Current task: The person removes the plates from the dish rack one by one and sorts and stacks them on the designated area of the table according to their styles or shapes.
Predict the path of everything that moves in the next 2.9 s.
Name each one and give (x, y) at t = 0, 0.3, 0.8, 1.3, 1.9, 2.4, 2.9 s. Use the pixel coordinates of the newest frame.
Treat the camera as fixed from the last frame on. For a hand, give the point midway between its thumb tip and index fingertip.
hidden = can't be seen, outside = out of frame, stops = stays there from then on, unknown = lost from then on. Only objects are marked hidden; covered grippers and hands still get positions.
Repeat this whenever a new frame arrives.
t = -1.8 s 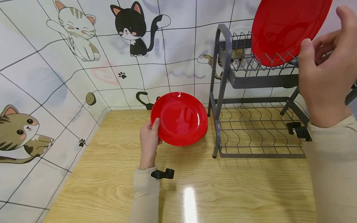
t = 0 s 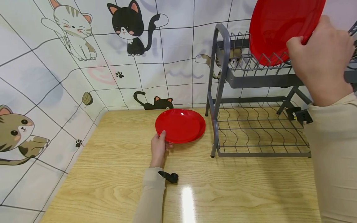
red plate: (286, 21) (287, 20) (287, 21) (287, 21) (289, 22) (292, 20) (298, 16)
right hand: (313, 25) (315, 25) (315, 24) (316, 24) (317, 20) (316, 20) (321, 16)

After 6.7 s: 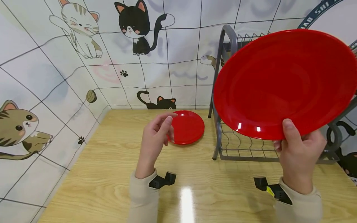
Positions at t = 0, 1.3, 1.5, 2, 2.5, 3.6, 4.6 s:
red plate: (286, 85) (215, 121) (215, 122) (214, 122) (213, 123) (204, 122) (182, 105)
left hand: (176, 117) (188, 128) (188, 128) (189, 128) (186, 134) (178, 127) (163, 115)
right hand: (290, 118) (247, 126) (246, 127) (246, 126) (244, 126) (235, 132) (265, 117)

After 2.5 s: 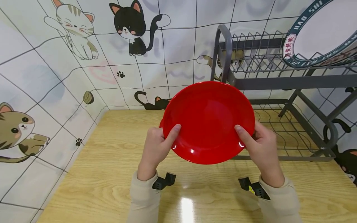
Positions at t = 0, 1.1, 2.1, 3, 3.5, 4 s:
red plate: (209, 123) (200, 122) (178, 105) (181, 111) (183, 115) (183, 119)
left hand: (182, 134) (174, 127) (159, 115) (166, 119) (171, 124) (170, 129)
right hand: (240, 125) (230, 132) (261, 116) (335, 86) unknown

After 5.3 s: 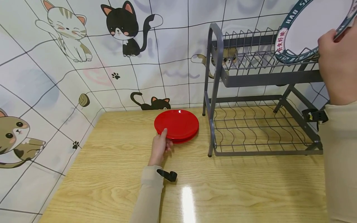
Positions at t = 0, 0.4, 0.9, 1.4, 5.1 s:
red plate: (176, 124) (176, 125) (175, 126) (177, 126) (183, 128)
left hand: (170, 135) (171, 137) (167, 140) (167, 140) (174, 120)
right hand: (349, 18) (347, 20) (341, 24) (352, 17) unknown

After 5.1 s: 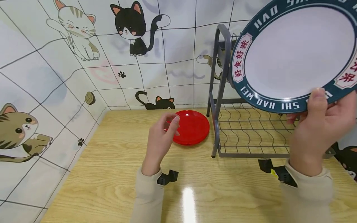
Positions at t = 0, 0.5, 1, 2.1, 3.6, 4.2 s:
white plate with teal lettered rim: hidden hidden (251, 96) (217, 119) (194, 121) (177, 117)
left hand: (180, 119) (181, 120) (183, 124) (188, 130) (173, 125) (161, 121)

